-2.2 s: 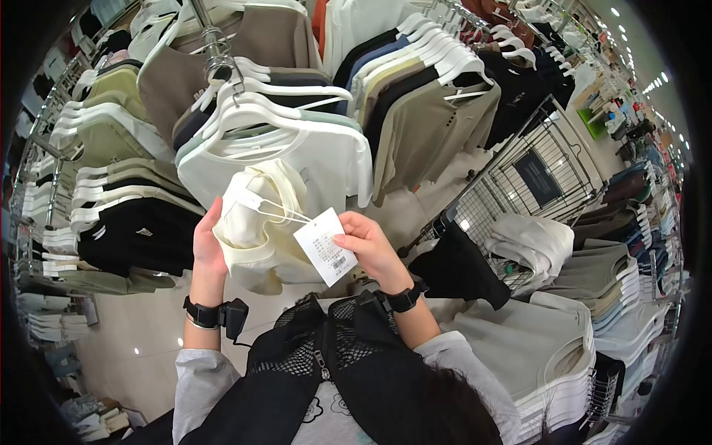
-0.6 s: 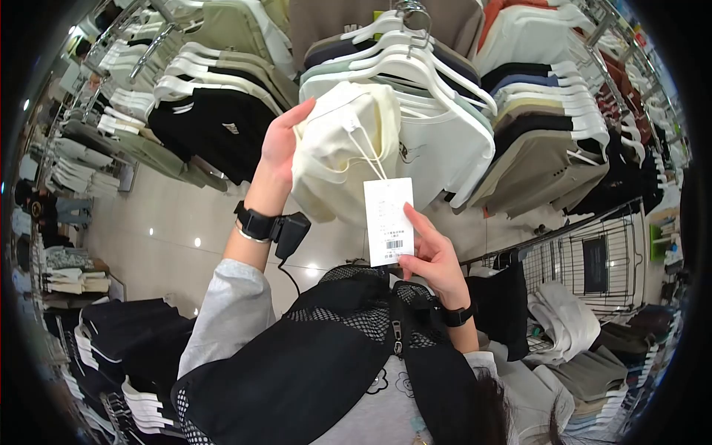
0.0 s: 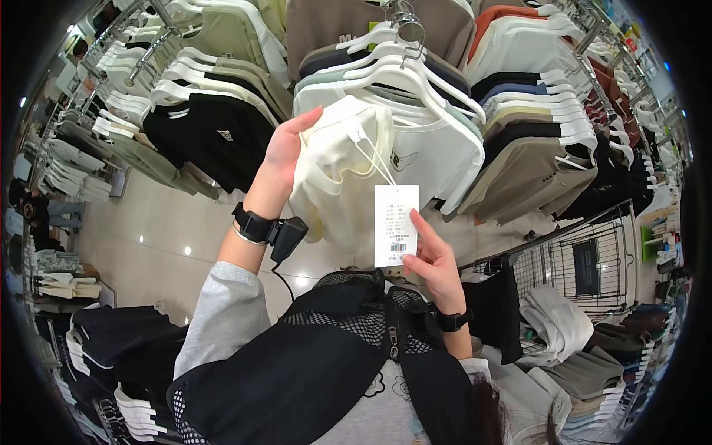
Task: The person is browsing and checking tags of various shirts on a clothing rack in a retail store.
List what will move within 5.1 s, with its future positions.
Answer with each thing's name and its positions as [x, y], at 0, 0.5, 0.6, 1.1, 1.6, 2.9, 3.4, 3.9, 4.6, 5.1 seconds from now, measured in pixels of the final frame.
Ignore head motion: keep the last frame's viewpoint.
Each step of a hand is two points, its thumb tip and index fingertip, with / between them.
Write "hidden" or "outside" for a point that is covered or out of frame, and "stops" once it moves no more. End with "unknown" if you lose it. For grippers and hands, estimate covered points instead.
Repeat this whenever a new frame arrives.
cream long-sleeve shirt: [339, 161] [338, 171] [340, 172] [344, 164] [320, 209] [413, 225] [373, 228] [318, 176] [345, 213] [292, 203]
white plastic hanger: [398, 51] [398, 51] [398, 51] [398, 51] [399, 54] [419, 233] [460, 235] [420, 232] [345, 194] [291, 139]
right hand: [404, 260]/[409, 213] [402, 261]/[404, 216] [402, 260]/[406, 216] [407, 253]/[410, 212] [436, 68]/[448, 56] [411, 245]/[425, 239] [474, 263]/[478, 263] [411, 240]/[421, 228] [451, 206]/[392, 204] [344, 241]/[354, 228]

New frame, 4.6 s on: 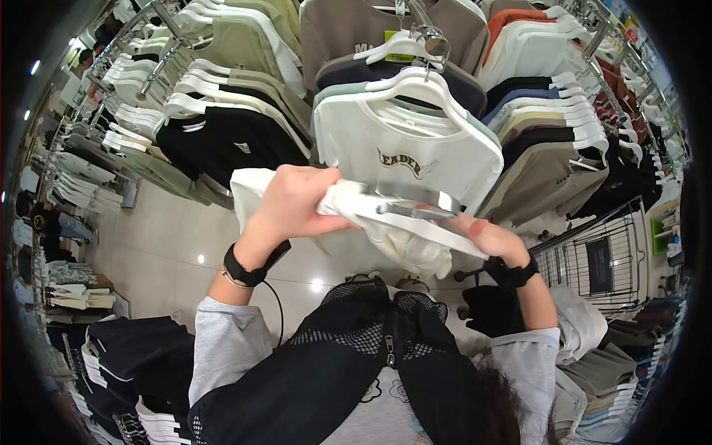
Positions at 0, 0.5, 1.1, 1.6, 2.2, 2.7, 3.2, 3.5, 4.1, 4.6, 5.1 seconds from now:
cream long-sleeve shirt: [384, 231] [334, 221] [339, 197] [341, 204] [359, 203] [387, 208] [475, 236] [493, 238] [495, 248] [543, 260] [532, 198]
white plastic hanger: [373, 207] [306, 153] [320, 137] [320, 172] [306, 149] [416, 181] [536, 209] [565, 215] [556, 234] [586, 221] [550, 132]
white printed shirt on hanger: [403, 158] [403, 158] [403, 158] [403, 158] [403, 158] [403, 158] [403, 158] [403, 158] [403, 158] [451, 153] [425, 128]
mint green shirt on hanger: [350, 89] [350, 89] [350, 89] [350, 89] [350, 89] [350, 89] [350, 89] [350, 89] [350, 89] [466, 120] [385, 102]
left hand: [358, 225]/[335, 195] [294, 182]/[310, 158] [277, 153]/[317, 148] [272, 165]/[324, 150] [273, 175]/[289, 151] [389, 198]/[363, 183] [436, 176]/[429, 168] [437, 180]/[435, 169] [473, 196]/[470, 195] [437, 88]/[439, 80] [417, 95]/[431, 93]
right hand: [484, 222]/[424, 219] [378, 256]/[386, 243] [343, 259]/[338, 241] [421, 166]/[420, 164] [446, 208]/[451, 186] [468, 227]/[464, 220] [539, 236]/[546, 213] [562, 238]/[568, 220] [550, 250]/[555, 235] [579, 242]/[586, 239] [554, 162]/[563, 161]

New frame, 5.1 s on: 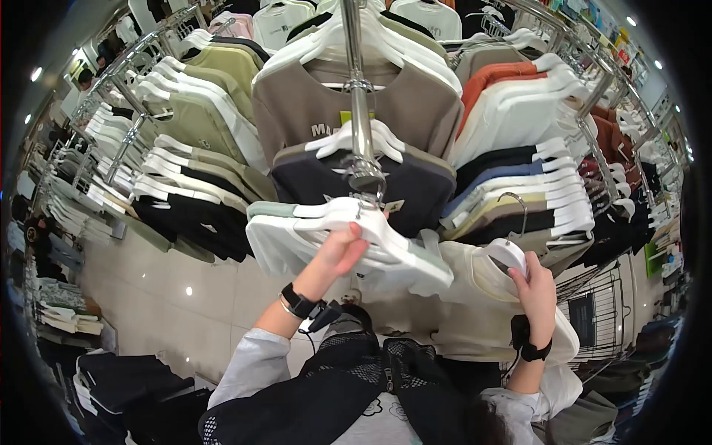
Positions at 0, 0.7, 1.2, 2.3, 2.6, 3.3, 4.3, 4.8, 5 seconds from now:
cream long-sleeve shirt: [484, 306] [335, 195] [307, 222] stops
white plastic hanger: [506, 254] [353, 171] [342, 188] stops
white printed shirt on hanger: [356, 254] [349, 239] stops
mint green shirt on hanger: [323, 214] [319, 231] stops
navy shirt on hanger: [350, 180] [350, 180] [350, 181] [360, 190] [332, 189] [332, 181] [350, 183] [348, 190] [350, 190]
left hand: [347, 219]/[372, 203] [279, 173]/[289, 166] [347, 197]/[359, 157] [338, 174]/[337, 174] [340, 181]/[330, 183] [331, 190]/[334, 184] [335, 203]/[334, 194] [329, 211]/[335, 214] [328, 203]/[330, 206]
right hand: [513, 272]/[525, 269] [383, 188]/[380, 176] [405, 150]/[404, 144] [399, 180]/[388, 162] [381, 179]/[364, 167] [370, 180]/[368, 169] [377, 162]/[371, 154] [360, 182]/[357, 178] [375, 183]/[367, 183]

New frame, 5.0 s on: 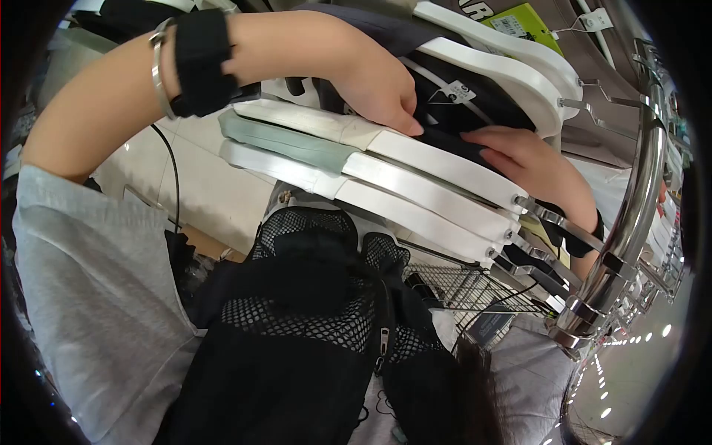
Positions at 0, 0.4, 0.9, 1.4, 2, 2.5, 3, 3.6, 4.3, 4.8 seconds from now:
cream long-sleeve shirt: [334, 125] [392, 127] [465, 122] [461, 117] [412, 115] [442, 119] [489, 153] stops
white plastic hanger: [467, 176] [484, 182] [519, 105] [522, 100] [507, 81] [502, 90] [533, 106] stops
white printed shirt on hanger: [378, 202] [378, 202] [378, 202] [378, 202] [378, 202] [378, 202] [378, 202] [393, 168] stops
mint green shirt on hanger: [347, 159] [347, 159] [347, 159] [347, 159] [347, 159] [347, 159] [347, 159] [438, 171] [458, 104] [458, 104]
navy shirt on hanger: [439, 117] outside stops
metal shopping cart: [473, 295] [473, 295] [473, 295] [473, 295] [473, 295] [473, 295] [473, 295] [473, 295] [462, 348] [459, 363]
left hand: [401, 132]/[391, 118] [366, 137]/[410, 133] [434, 87]/[429, 67] [385, 76]/[427, 77] [371, 118]/[381, 106] [348, 64]/[374, 22] [292, 29]/[303, 24] [273, 47]/[277, 14] [277, 130]/[279, 120] [333, 251]/[342, 235]
right hand: [487, 152]/[473, 134] [510, 227]/[502, 185] [544, 163]/[550, 141] [513, 183]/[511, 158] [487, 102]/[466, 77] [546, 189]/[544, 177] [527, 229]/[516, 206] [445, 226]/[453, 214] [391, 357]/[369, 364] [402, 339]/[404, 345]

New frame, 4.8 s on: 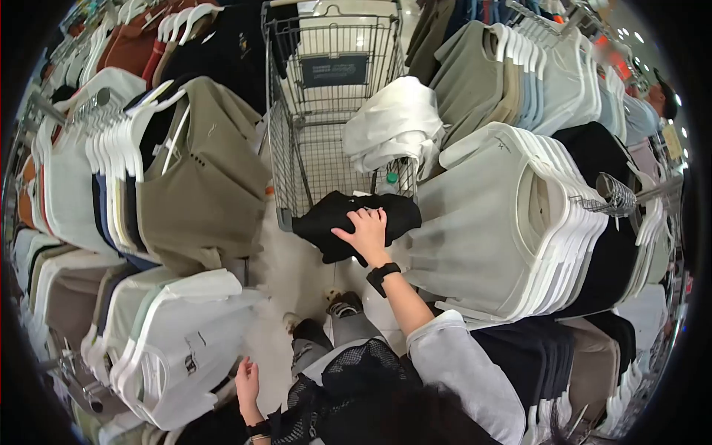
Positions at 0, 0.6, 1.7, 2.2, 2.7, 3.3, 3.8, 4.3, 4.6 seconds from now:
metal shopping cart: [334, 122] [324, 160] [273, 307] [260, 338] [262, 358] stops
left hand: [254, 365]/[246, 357] outside outside outside outside outside outside outside outside
right hand: [336, 232]/[350, 218] [325, 300]/[339, 287] [263, 403]/[255, 383] [272, 407]/[259, 392] outside outside outside outside outside

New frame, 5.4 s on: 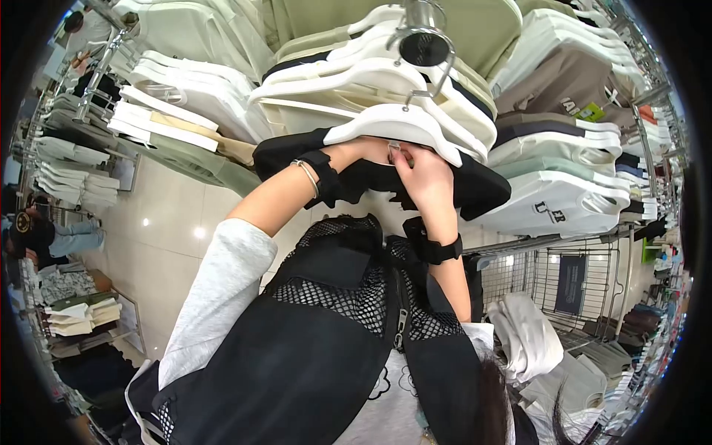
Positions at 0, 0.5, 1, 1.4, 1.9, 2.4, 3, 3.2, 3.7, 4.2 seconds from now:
black shirt with chest logo on hanger: [384, 172] [365, 166] [361, 169] [353, 165] [367, 164] [365, 164] [368, 164] [371, 166] [377, 167] [424, 169]
left hand: [397, 148]/[405, 140] [386, 160]/[389, 156] [354, 174]/[388, 160] [355, 179]/[360, 165] [373, 198]/[383, 213] [370, 202]/[380, 198] [370, 210]/[379, 207] [373, 210]/[384, 206] [356, 175]/[363, 147] [353, 167]/[362, 143]
right hand: [396, 153]/[402, 150] [386, 168]/[390, 149] [386, 169]/[388, 157] [406, 161]/[403, 163] [373, 190]/[389, 153] [389, 174]/[392, 164] [412, 183]/[417, 166] [411, 181]/[414, 170] [425, 164]/[422, 158] [387, 166]/[383, 158]

